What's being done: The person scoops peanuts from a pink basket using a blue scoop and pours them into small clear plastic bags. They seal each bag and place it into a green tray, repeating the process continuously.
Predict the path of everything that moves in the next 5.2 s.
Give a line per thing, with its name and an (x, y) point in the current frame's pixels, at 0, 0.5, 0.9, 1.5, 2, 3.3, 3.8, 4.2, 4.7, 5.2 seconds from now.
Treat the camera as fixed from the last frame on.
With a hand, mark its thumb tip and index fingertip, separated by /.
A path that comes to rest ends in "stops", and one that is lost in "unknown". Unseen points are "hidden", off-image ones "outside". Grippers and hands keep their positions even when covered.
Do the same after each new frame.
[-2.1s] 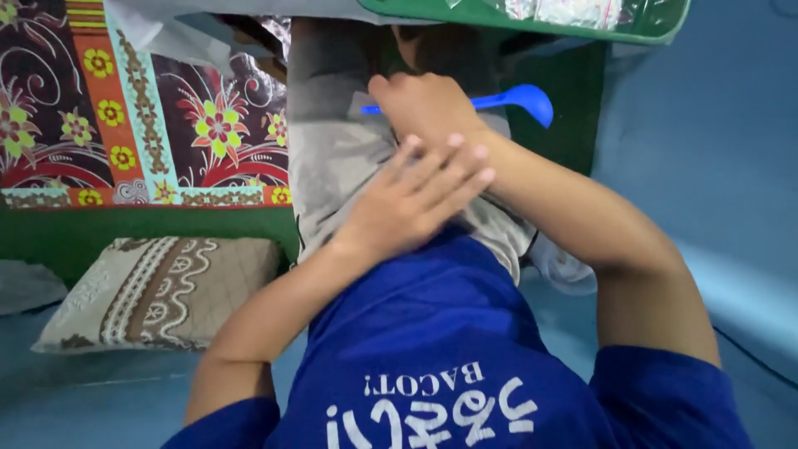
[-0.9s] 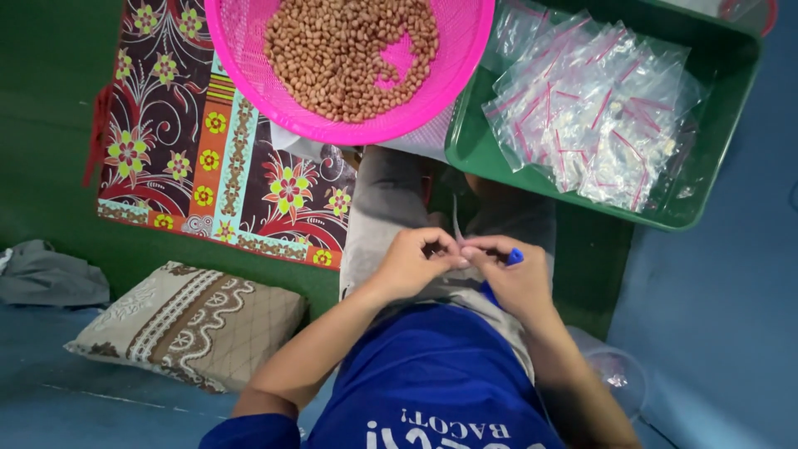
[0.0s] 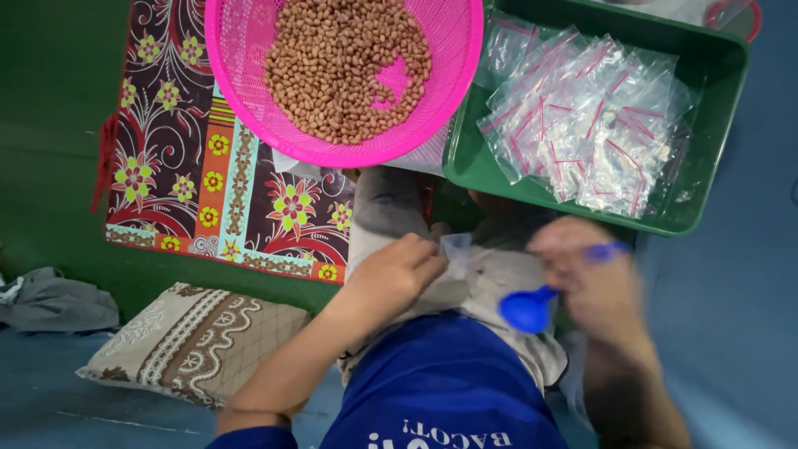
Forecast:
blue plastic scoop: (552, 289) (433, 74) (383, 92) (396, 99) (388, 98) (379, 80) (515, 173) (501, 229) (489, 242) (481, 246)
small clear zip bag: (455, 253) (443, 242) (431, 244) (429, 245) (430, 240) (327, 73) (323, 92) (412, 207) (424, 237) (427, 238)
left hand: (438, 266)/(438, 265) (429, 259)/(434, 250) (421, 263)/(421, 261) (423, 259)/(424, 255) (423, 255)/(425, 254) (333, 90)/(303, 73) (327, 111)/(327, 106) (405, 221)/(394, 212) (419, 238)/(426, 226) (422, 231)/(420, 231)
right hand: (557, 224)/(541, 236) (471, 119)/(463, 88) (419, 109)/(409, 93) (448, 103)/(429, 96) (435, 105)/(419, 96) (449, 149)/(435, 119) (692, 248)/(607, 193) (428, 228)/(442, 174) (428, 233)/(425, 229) (427, 230)/(425, 230)

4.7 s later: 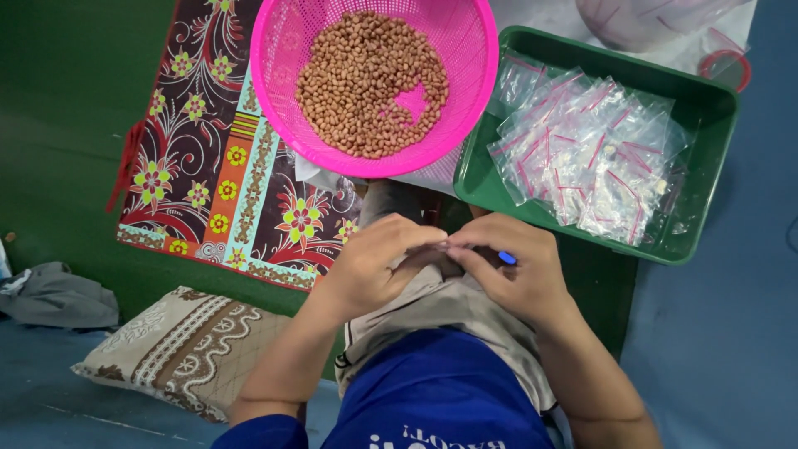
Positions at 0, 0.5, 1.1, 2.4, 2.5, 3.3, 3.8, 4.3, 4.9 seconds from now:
blue plastic scoop: (506, 258) (498, 262) (507, 243) hidden hidden (652, 218) (641, 207) (644, 209) (528, 283)
small clear zip bag: hidden hidden hidden hidden hidden hidden hidden (592, 221) (469, 273)
left hand: (440, 251)/(447, 239) (442, 245)/(441, 245) (448, 247)/(448, 245) (443, 266)/(442, 258) (443, 268)/(442, 259) (449, 278)/(450, 270) (449, 279)/(451, 269) (447, 281)/(451, 272) (465, 283)/(471, 257)

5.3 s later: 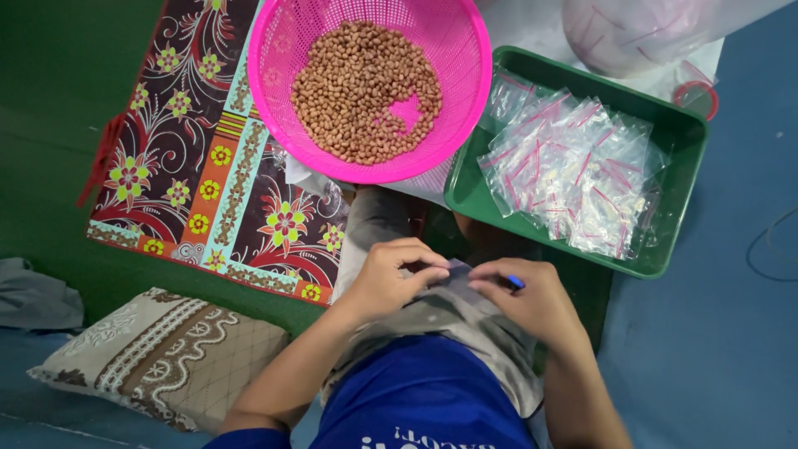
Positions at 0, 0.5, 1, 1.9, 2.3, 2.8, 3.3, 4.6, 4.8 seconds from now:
blue plastic scoop: (514, 282) (512, 283) (500, 281) (490, 277) (529, 287) (556, 214) (420, 128) (458, 104) (460, 101)
small clear zip bag: (458, 276) (456, 265) (451, 254) (451, 252) (459, 265) (433, 254) (431, 257) (371, 177) (346, 126)
left hand: (448, 270)/(448, 265) (449, 261)/(450, 257) (452, 279)/(445, 272) (449, 266)/(447, 261) (445, 289)/(446, 275) (419, 267)/(425, 257) (420, 267)/(423, 261) (355, 194)/(353, 190) (327, 143)/(325, 139)
right hand: (473, 282)/(469, 272) (458, 274)/(471, 271) (445, 280)/(458, 269) (459, 262)/(458, 258) (468, 266)/(471, 269) (696, 235)/(606, 212) (425, 162)/(429, 142) (507, 132)/(495, 115) (506, 131)/(494, 114)

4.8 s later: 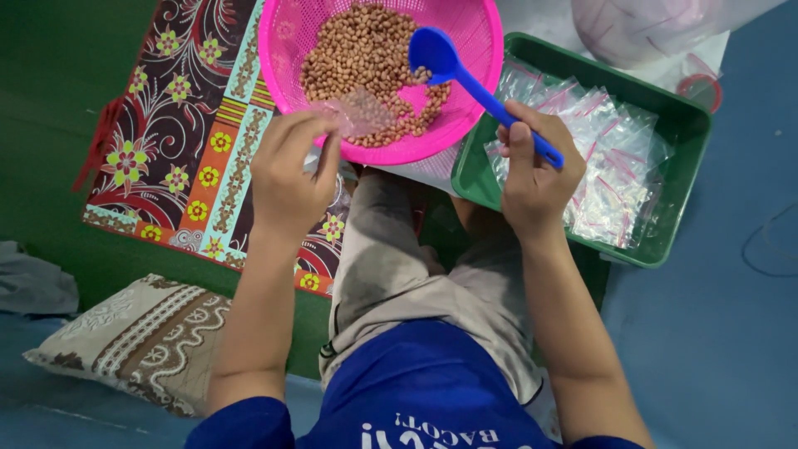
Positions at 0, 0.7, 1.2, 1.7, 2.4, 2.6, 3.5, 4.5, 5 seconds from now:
blue plastic scoop: (476, 91) (414, 107) (554, 220) (512, 260) (503, 263) (519, 264) (720, 136) (634, 232) (641, 239)
small clear zip bag: (359, 115) (373, 105) (376, 129) (461, 260) (458, 256) (458, 257) hidden hidden hidden
left hand: (339, 131)/(337, 127) (366, 115)/(348, 94) (379, 143)/(379, 142) (452, 254)/(456, 249) (455, 252)/(453, 245) (453, 250)/(452, 245) (446, 258)/(441, 258) (443, 269)/(440, 265) (440, 271)/(439, 266)
right hand: (523, 121)/(510, 105) (454, 173)/(452, 150) (662, 279)/(596, 238) (465, 248)/(462, 243) (461, 252)/(462, 248) (461, 250)/(462, 249) outside (565, 188)/(565, 189) (584, 185)/(585, 192)

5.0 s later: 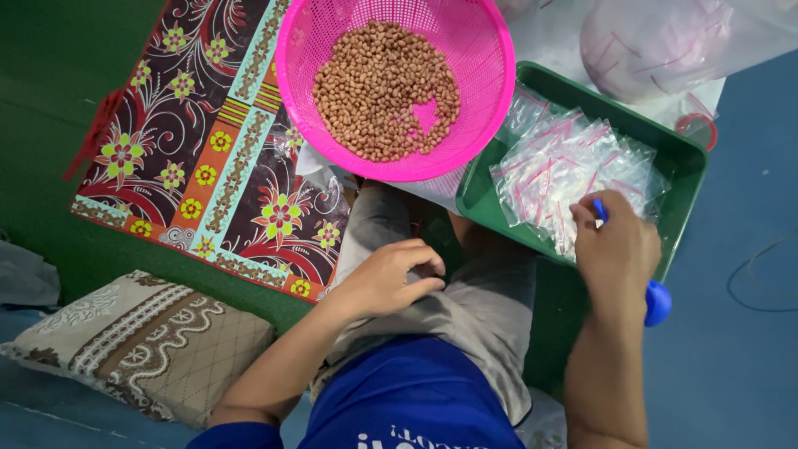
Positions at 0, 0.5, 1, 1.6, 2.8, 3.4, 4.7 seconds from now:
blue plastic scoop: (636, 264) (518, 304) (502, 299) (506, 293) (493, 285) (489, 285) (488, 279)
small clear zip bag: (581, 221) (473, 299) (464, 274) (472, 248) (438, 239) (434, 238) (445, 248)
left hand: (439, 284)/(438, 279) (462, 296)/(463, 284) (459, 292)/(457, 275) (442, 251)/(440, 245) (450, 271)/(442, 268) (453, 273)/(440, 270) (442, 266)/(441, 263)
right hand: (583, 208)/(583, 215) (486, 278)/(488, 273) (471, 272)/(477, 265) (476, 261)/(493, 264) (447, 270)/(448, 263) (440, 272)/(447, 265) (452, 262)/(451, 259)

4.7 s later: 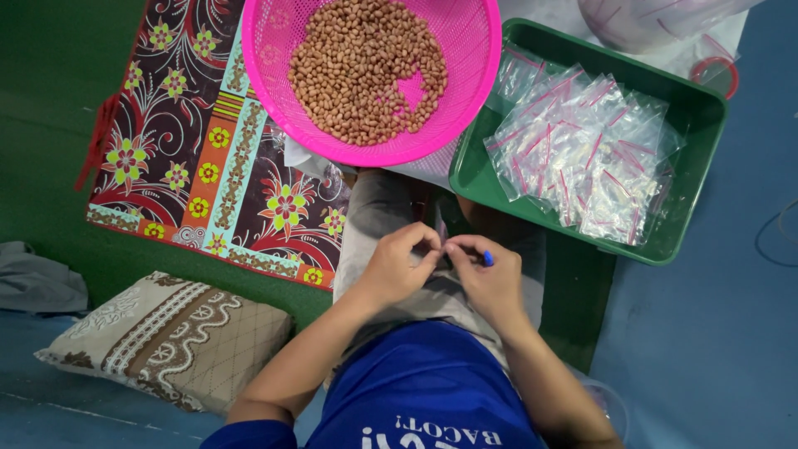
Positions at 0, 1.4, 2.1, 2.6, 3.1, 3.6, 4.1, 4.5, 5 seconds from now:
blue plastic scoop: (487, 259) (512, 270) (507, 278) (504, 108) (416, 112) (453, 69) (464, 59) (469, 58) (472, 66)
small clear zip bag: (441, 231) (453, 238) (434, 240) (429, 236) (427, 245) (365, 180) (351, 80) (363, 83) (367, 88)
left hand: (439, 249)/(438, 246) (437, 252)/(452, 249) (423, 247)/(423, 247) (424, 249)/(417, 247) (414, 251)/(416, 246) (355, 191)/(348, 184) (333, 98)/(333, 88) (349, 94)/(363, 80) (357, 95)/(347, 94)
right hand: (449, 245)/(448, 242) (460, 254)/(465, 255) (489, 240)/(468, 243) (555, 154)/(548, 123) (437, 117)/(429, 107) (505, 94)/(494, 77) (513, 95)/(505, 75) (515, 97)/(507, 75) (524, 104)/(516, 82)

